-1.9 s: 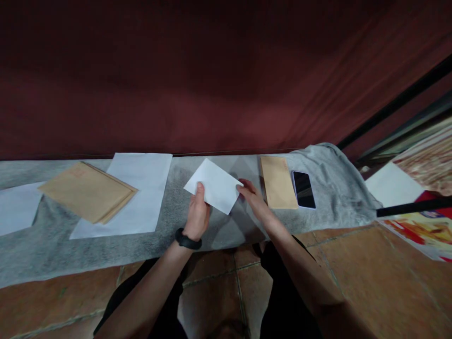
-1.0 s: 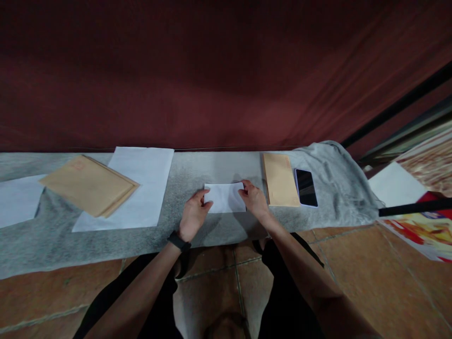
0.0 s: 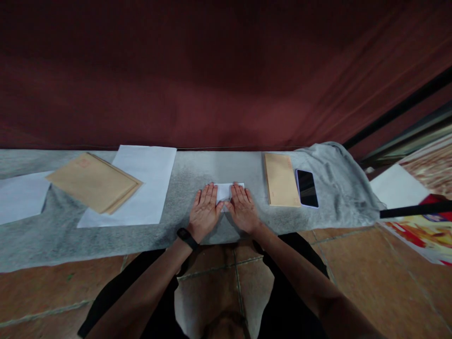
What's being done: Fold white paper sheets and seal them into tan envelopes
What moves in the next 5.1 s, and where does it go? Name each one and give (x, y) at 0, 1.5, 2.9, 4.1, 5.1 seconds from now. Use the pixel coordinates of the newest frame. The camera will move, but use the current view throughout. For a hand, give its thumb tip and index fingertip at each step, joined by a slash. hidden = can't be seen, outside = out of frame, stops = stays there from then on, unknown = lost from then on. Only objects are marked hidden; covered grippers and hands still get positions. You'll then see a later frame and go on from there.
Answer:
left hand: (220, 203)/(216, 187) (228, 213)/(227, 196) (223, 207)/(222, 190) (210, 187)/(206, 179) (222, 208)/(224, 190)
right hand: (226, 203)/(231, 187) (226, 201)/(223, 188) (229, 207)/(231, 190) (241, 187)/(238, 189) (222, 208)/(222, 192)

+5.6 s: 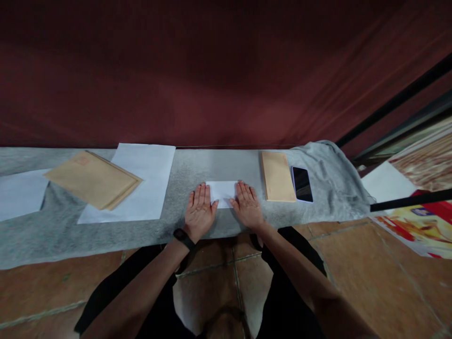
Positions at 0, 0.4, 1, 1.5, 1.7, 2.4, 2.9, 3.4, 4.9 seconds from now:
left hand: (216, 203)/(208, 186) (228, 220)/(229, 202) (230, 214)/(230, 197) (227, 199)/(227, 185) (222, 195)/(219, 181) (209, 197)/(203, 181) (227, 214)/(226, 196) (222, 215)/(218, 194) (220, 202)/(217, 187)
right hand: (231, 201)/(237, 185) (235, 199)/(235, 186) (228, 204)/(229, 191) (231, 196)/(235, 183) (232, 195)/(237, 182) (242, 194)/(246, 181) (232, 204)/(233, 189) (242, 199)/(243, 185) (230, 197)/(231, 183)

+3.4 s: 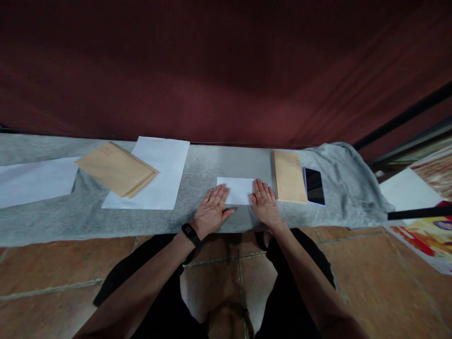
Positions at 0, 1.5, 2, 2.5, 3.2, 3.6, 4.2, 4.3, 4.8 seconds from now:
tan envelope: (115, 169) (115, 169) (115, 167) (115, 166) (140, 169) (164, 167) (154, 165) stops
left hand: (232, 210)/(229, 190) (230, 198)/(228, 183) unknown
right hand: (251, 197)/(254, 183) (240, 194)/(242, 180) (245, 191)/(245, 179) (245, 192)/(245, 180) (246, 188)/(239, 185) (247, 187)/(240, 179) (247, 184)/(241, 172) (246, 184)/(242, 173) (249, 184)/(246, 177)

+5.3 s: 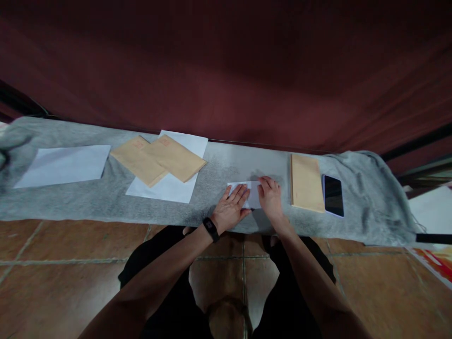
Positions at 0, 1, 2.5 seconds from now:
tan envelope: (174, 158) (174, 158) (205, 157)
left hand: (250, 211)/(250, 192) (238, 202)/(234, 186) (191, 156)/(194, 156)
right hand: (261, 187)/(256, 180) (258, 195)/(263, 182) (225, 176)/(230, 178)

